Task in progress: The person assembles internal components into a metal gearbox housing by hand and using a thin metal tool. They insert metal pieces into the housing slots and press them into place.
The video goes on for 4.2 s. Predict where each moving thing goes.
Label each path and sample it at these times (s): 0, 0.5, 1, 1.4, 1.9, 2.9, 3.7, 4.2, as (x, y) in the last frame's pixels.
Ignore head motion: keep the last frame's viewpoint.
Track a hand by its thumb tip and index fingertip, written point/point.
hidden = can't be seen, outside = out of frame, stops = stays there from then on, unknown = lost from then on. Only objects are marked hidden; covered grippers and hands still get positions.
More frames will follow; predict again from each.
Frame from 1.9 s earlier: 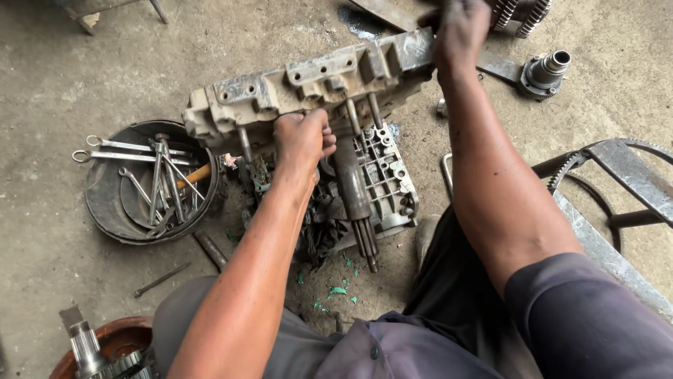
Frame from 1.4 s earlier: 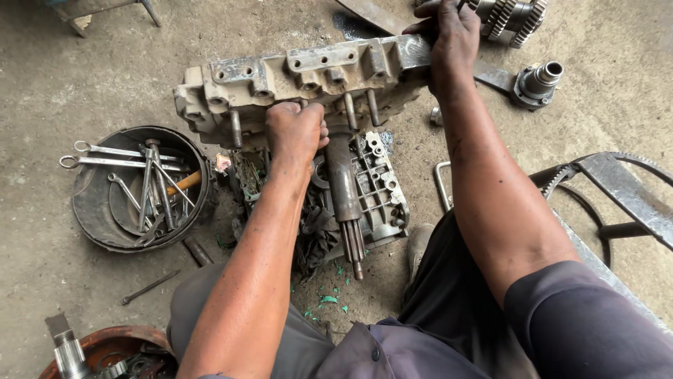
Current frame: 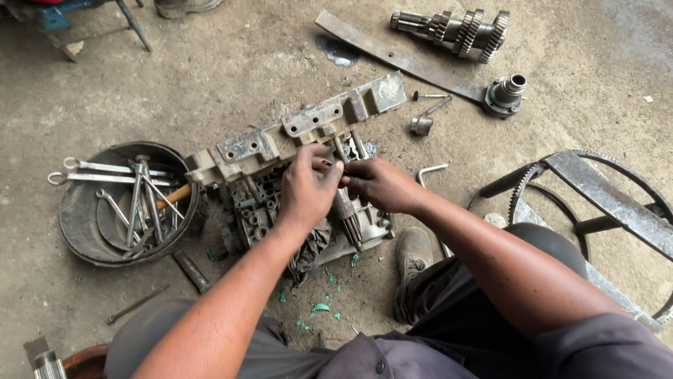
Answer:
thin flat metal scraping tool: (334, 165) (344, 143) (353, 122) (352, 123) (350, 125) (340, 126) (340, 129) (347, 116)
left hand: (340, 164)/(327, 154) (325, 155)/(315, 167) (282, 130)/(251, 97) (291, 145)/(258, 114) (294, 146)/(259, 110) (302, 146)/(288, 100) (298, 143)/(285, 100) (297, 145)/(284, 102)
right hand: (342, 183)/(341, 182) (342, 169)/(345, 161) (356, 133)/(358, 135) (356, 129)/(360, 139) (353, 128)/(359, 142) (342, 134)/(343, 132) (341, 128)/(341, 139) (350, 121)/(348, 126)

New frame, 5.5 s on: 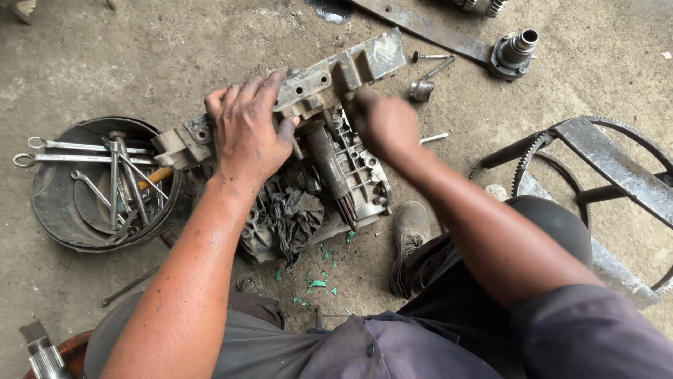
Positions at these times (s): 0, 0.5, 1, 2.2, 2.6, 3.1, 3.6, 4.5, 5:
thin flat metal scraping tool: (350, 97) (363, 95) (365, 95) (352, 104) (362, 91) (365, 88) (375, 85) (374, 71) (373, 64)
right hand: (354, 108)/(354, 110) (374, 98)/(384, 111) (384, 95)/(389, 116) (354, 106)/(356, 120) (379, 94)/(385, 110) (389, 90)/(396, 105) (392, 91)/(390, 106) (389, 88)/(389, 107) (398, 71)/(396, 88)

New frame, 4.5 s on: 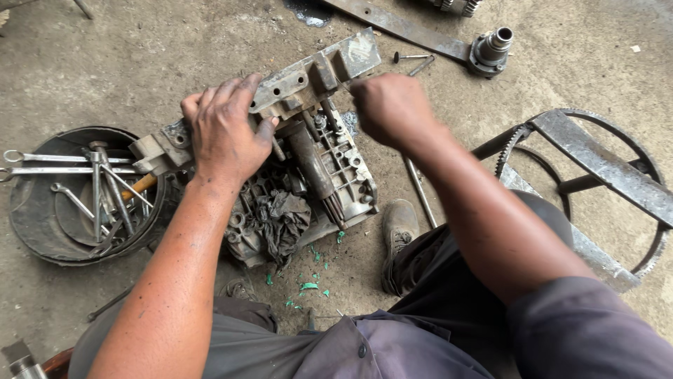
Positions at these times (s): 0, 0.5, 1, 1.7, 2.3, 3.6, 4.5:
thin flat metal scraping tool: (352, 70) (350, 63) (348, 55) (360, 56) (369, 56) (340, 79) (336, 76)
left hand: (270, 123)/(252, 76) (271, 126)/(253, 78) (273, 126)/(252, 77) (273, 125)/(252, 77) (261, 118)/(231, 69) (269, 132)/(233, 88) (268, 133)/(233, 85)
right hand: (368, 86)/(370, 105) (376, 69)/(375, 86) (390, 40)/(384, 63) (396, 55)/(390, 73) (382, 68)/(386, 80) (368, 89)/(350, 74) (360, 89)/(339, 65)

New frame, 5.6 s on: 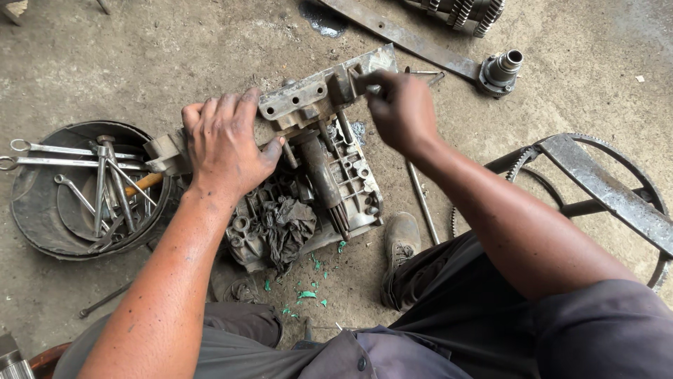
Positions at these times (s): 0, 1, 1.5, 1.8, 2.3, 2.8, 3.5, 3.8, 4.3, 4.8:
thin flat metal scraping tool: (363, 86) (366, 92) (363, 98) (369, 90) (362, 92) (371, 89) (369, 97) (369, 100) (368, 105) (364, 105)
right hand: (374, 98)/(357, 85) (375, 99)/(360, 83) (372, 98)/(357, 85) (377, 93)/(362, 77) (373, 94)/(355, 79) (380, 97)/(360, 85) (389, 90)/(384, 98) (385, 98)/(382, 108) (382, 114)/(385, 130) (372, 107)/(376, 119)

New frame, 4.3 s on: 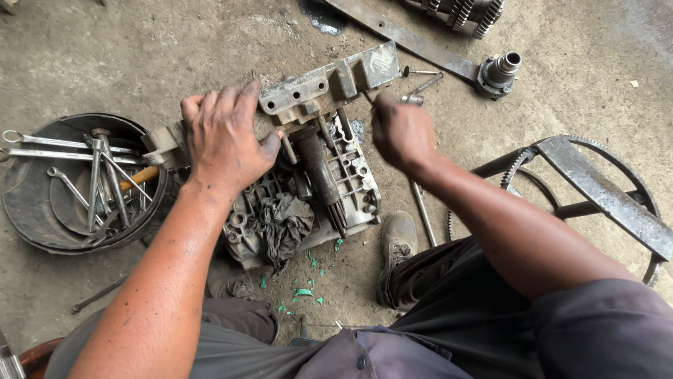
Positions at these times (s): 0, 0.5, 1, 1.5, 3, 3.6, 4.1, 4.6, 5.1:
cast metal gearbox housing with splined shaft: (285, 117) (286, 116) (287, 116) (294, 108) stops
thin flat metal scraping tool: (368, 97) (365, 97) (361, 97) (321, 112) (323, 113) (320, 110) (314, 117) (317, 117) (311, 118)
left hand: (276, 134)/(251, 81) (276, 135)/(252, 81) (275, 137)/(252, 81) (262, 135)/(229, 83) (269, 134)/(234, 83) stops
right hand: (382, 107)/(385, 123) (372, 99)/(376, 112) (364, 104)/(368, 114) (328, 126)/(339, 132) (336, 128)/(340, 137) (332, 128)/(331, 130) (315, 126)/(313, 123) (319, 128)/(321, 132) (312, 131)/(312, 125)

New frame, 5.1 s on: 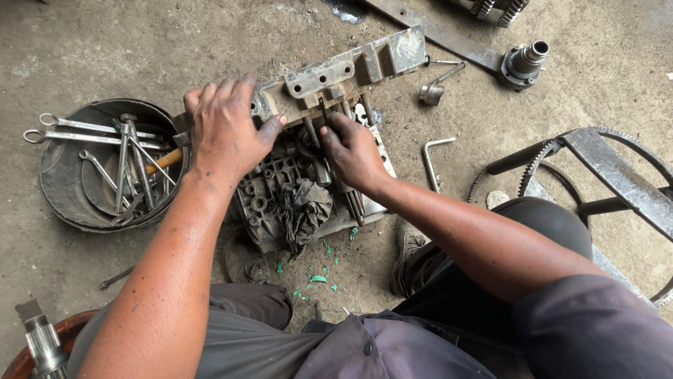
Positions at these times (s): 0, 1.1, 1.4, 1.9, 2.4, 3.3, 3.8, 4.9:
cast metal gearbox housing with splined shaft: (310, 101) (309, 103) (312, 101) (310, 102) (308, 101) (311, 112) (318, 114) (320, 112)
thin flat metal scraping tool: (323, 109) (324, 109) (332, 97) (329, 99) (329, 97) (334, 106) stops
left hand: (282, 123)/(248, 76) (280, 122)/(246, 78) (281, 122)/(247, 77) (280, 123)/(249, 76) (278, 117)/(248, 81) (283, 122)/(256, 83) (289, 128)/(262, 91) (291, 129)/(261, 91)
right hand: (324, 123)/(324, 117) (321, 120)/(317, 119) (347, 113)/(349, 123) (341, 114)/(344, 124) (329, 115)/(335, 123) (332, 122)/(335, 114) (336, 123)/(339, 130) (333, 120)/(338, 126)

